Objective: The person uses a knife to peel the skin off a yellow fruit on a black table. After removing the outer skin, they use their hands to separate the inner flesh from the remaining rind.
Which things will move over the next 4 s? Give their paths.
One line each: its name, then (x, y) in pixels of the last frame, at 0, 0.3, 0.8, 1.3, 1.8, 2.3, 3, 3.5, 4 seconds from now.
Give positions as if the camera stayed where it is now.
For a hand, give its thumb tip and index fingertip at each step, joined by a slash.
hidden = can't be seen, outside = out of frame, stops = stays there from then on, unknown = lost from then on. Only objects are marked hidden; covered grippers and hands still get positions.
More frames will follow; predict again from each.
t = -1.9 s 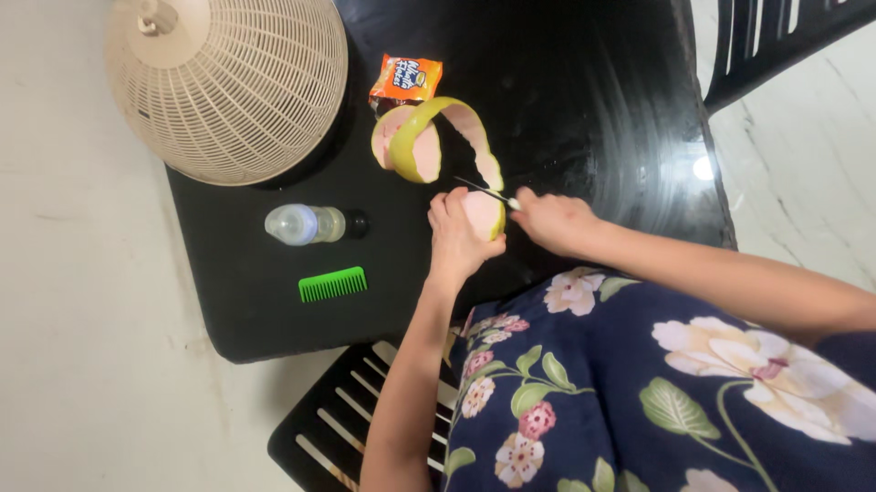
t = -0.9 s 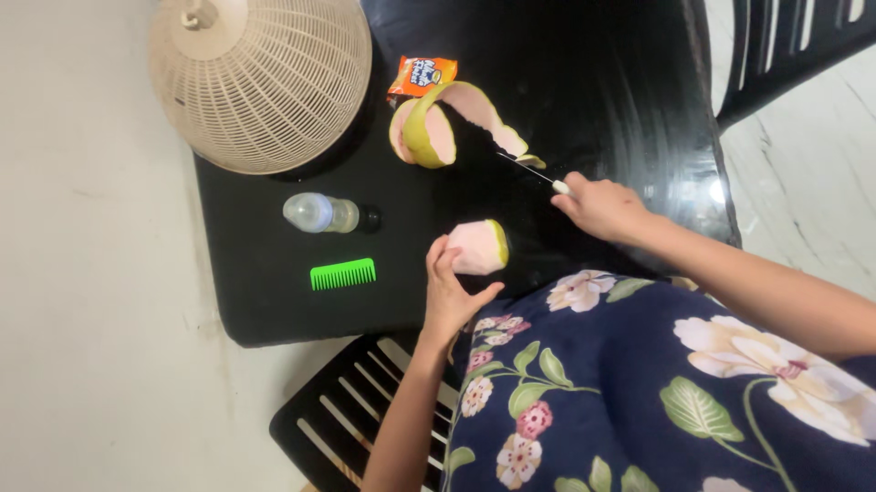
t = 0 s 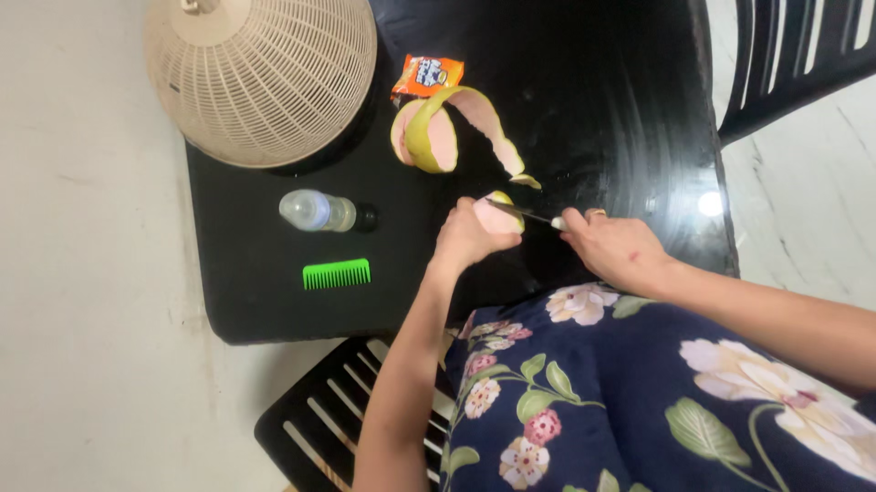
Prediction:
pomelo with pink pith: (497, 219) (502, 222) (508, 225) (513, 230) (490, 209) (508, 219) (492, 202) stops
white-handled knife: (556, 221) (553, 226) (552, 226) (542, 218) (539, 210) (543, 211) (536, 207) (530, 205) (523, 198)
round end slice of rind: hidden hidden hidden (526, 203) (502, 189) (529, 192) (503, 175) stops
left hand: (516, 244)/(472, 207) (519, 247)/(477, 206) (518, 250)/(482, 200) (521, 256)/(489, 205) (515, 232)/(464, 189) (519, 244)/(490, 192) (517, 218)/(467, 193) (512, 212)/(468, 190) (516, 205)/(472, 185)
right hand: (565, 238)/(581, 228) (564, 242)/(579, 233) (551, 234)/(563, 224) (543, 231)/(556, 221) (546, 226)/(560, 217) (547, 231)/(563, 224) (539, 224)/(556, 217) (529, 219)/(545, 212) (524, 213)/(540, 207)

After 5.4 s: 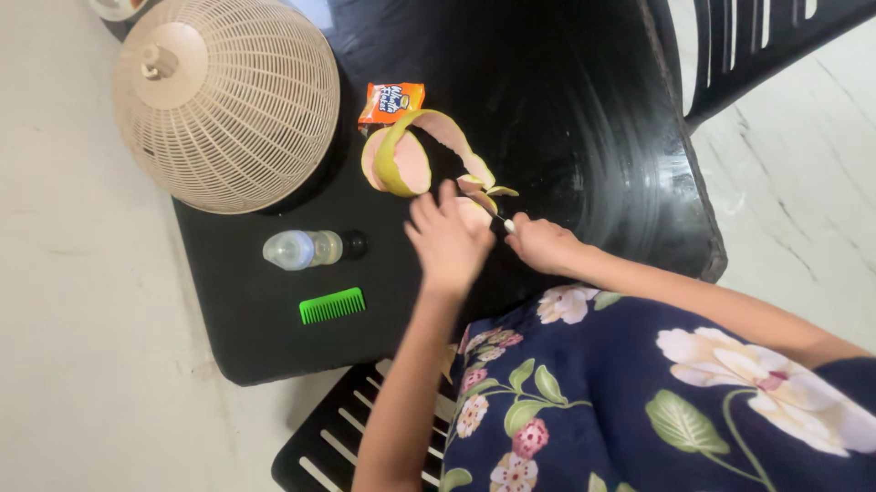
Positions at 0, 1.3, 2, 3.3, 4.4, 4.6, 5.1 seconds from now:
pomelo with pink pith: (471, 217) (445, 251) (474, 234) (472, 251) (472, 247) stops
white-handled knife: (508, 224) (525, 221) (545, 202) stops
round end slice of rind: (475, 193) (442, 194) stops
left hand: (482, 232)/(446, 187) (462, 262)/(421, 235) (434, 221)/(488, 231) (469, 248)/(460, 238) (467, 232)/(468, 221) (477, 258)/(450, 232) (496, 274)/(470, 216)
right hand: (509, 239)/(523, 231) (532, 238)/(539, 224) (521, 246)/(509, 200) (472, 275)/(460, 230) (474, 279)/(458, 224) (478, 280)/(456, 222) (494, 265)/(483, 243)

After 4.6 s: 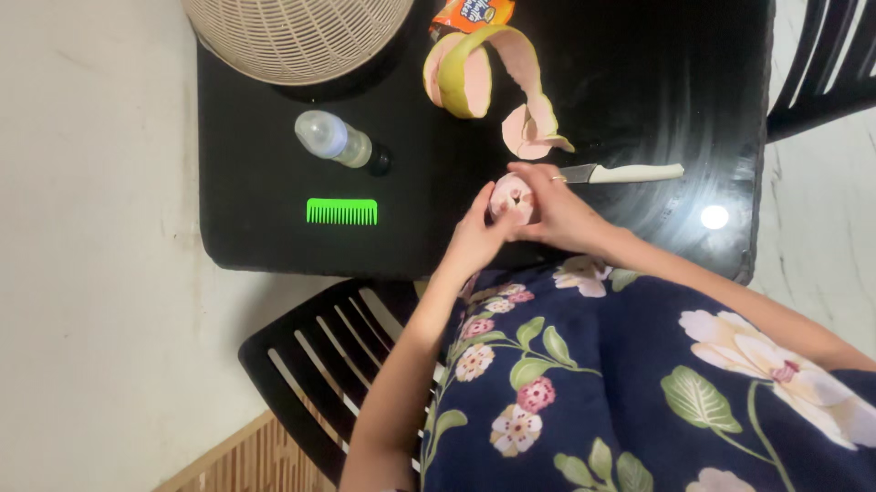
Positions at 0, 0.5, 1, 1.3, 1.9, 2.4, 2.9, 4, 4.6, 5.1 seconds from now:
pomelo with pink pith: (512, 201) (521, 201) (524, 196) (528, 169) (517, 169) (516, 169) (514, 169) (542, 177) (555, 186) (573, 165)
left hand: (513, 216)/(488, 185) (528, 236)/(524, 170) (524, 232)/(534, 165) (497, 182)/(527, 138) (511, 164)/(503, 156) (507, 158)/(500, 158) (507, 158)/(502, 153) (526, 171)/(523, 164) (493, 98)/(493, 95) (518, 126)/(507, 128)
right hand: (513, 236)/(511, 170) (532, 226)/(530, 200) (529, 218)/(535, 203) (529, 207)/(539, 171) (505, 197)/(509, 143) (507, 194)/(510, 144) (508, 198)/(516, 143) (530, 194)/(525, 146) (552, 204)/(552, 150) (570, 184)/(577, 131)

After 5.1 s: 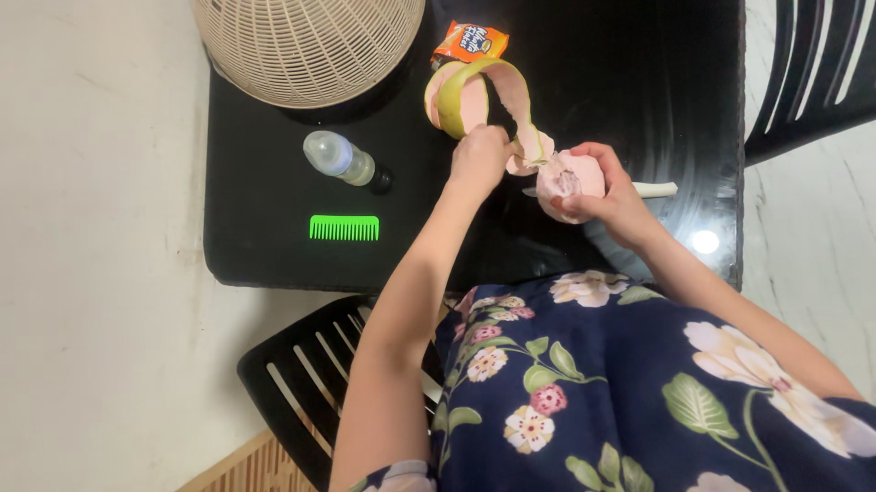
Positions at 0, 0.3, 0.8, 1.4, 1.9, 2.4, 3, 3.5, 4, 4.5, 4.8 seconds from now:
pomelo with pink pith: (569, 187) (567, 189) (569, 178) (586, 199) (566, 185) (559, 189) (565, 201) (566, 207) (564, 205) (574, 197) (569, 193)
left hand: (515, 150)/(504, 151) (548, 183)/(535, 167) (551, 163)/(545, 155) (487, 130)/(485, 124) (536, 177)/(542, 153) (538, 180)/(524, 152) (549, 179)/(549, 173) (565, 199)/(553, 180) (553, 202)/(563, 175) (576, 201)/(575, 178) (569, 189)/(569, 177)
right hand: (567, 204)/(572, 155) (561, 211)/(566, 159) (560, 200)/(572, 152) (604, 235)/(598, 163) (592, 184)/(565, 138) (564, 196)/(550, 152) (563, 209)/(554, 168) (564, 217)/(549, 180) (565, 218)/(552, 185) (578, 212)/(564, 176) (570, 204)/(558, 173)

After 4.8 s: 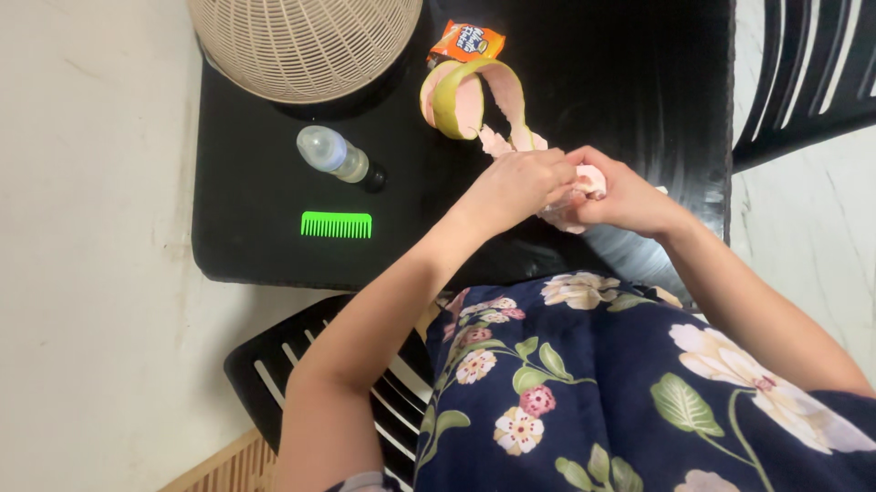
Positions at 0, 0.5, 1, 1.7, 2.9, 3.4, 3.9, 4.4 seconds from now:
pomelo with pink pith: (572, 195) (580, 192) (579, 183) (589, 169) (599, 171) (579, 183) (591, 196) (591, 192)
left hand: (572, 192)/(573, 180) (571, 166)/(565, 156) (567, 178)/(559, 166) (564, 134)/(540, 131) (546, 124)/(510, 125) (570, 199)/(559, 152) (554, 186)/(563, 169) (563, 201)/(567, 163)
right hand: (573, 207)/(561, 175) (573, 207)/(568, 172) (570, 202)/(580, 161) (578, 200)/(602, 152) (618, 186)/(614, 137) (574, 222)/(582, 165) (586, 226)/(589, 170) (589, 225)/(592, 171)

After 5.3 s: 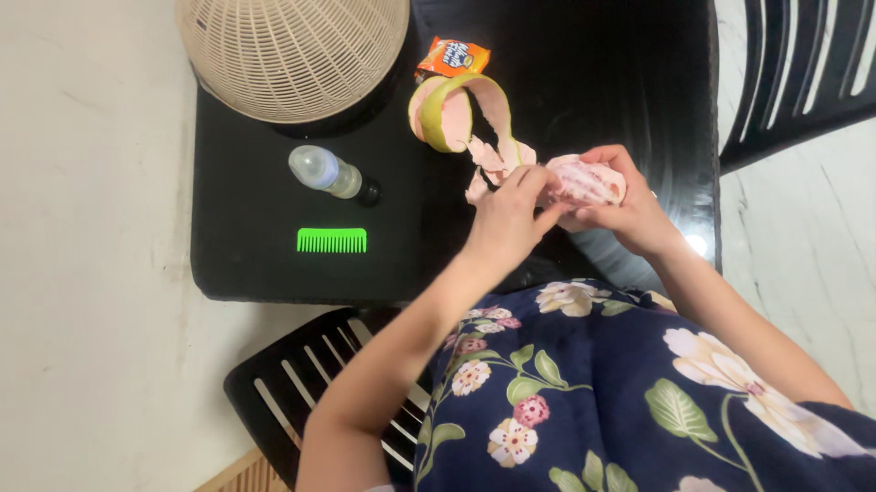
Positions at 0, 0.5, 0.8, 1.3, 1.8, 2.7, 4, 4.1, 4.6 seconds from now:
pomelo with pink pith: (583, 189) (584, 188) (583, 191) (585, 194) (585, 194) (587, 195) (587, 201) (587, 204) (586, 216)
left hand: (563, 207)/(554, 177) (558, 201)/(546, 196) (528, 168)/(521, 154) (550, 209)/(552, 165) (559, 205)/(549, 191) (552, 202)/(543, 195) (555, 202)/(560, 188) (550, 204)/(554, 184) (549, 206)/(548, 197)
right hand: (581, 213)/(586, 162) (573, 217)/(588, 163) (582, 226)/(592, 170) (581, 228)/(585, 174) (578, 222)/(586, 167) (582, 222)/(594, 170) (587, 216)/(579, 164) (584, 223)/(579, 166) (596, 226)/(577, 181)

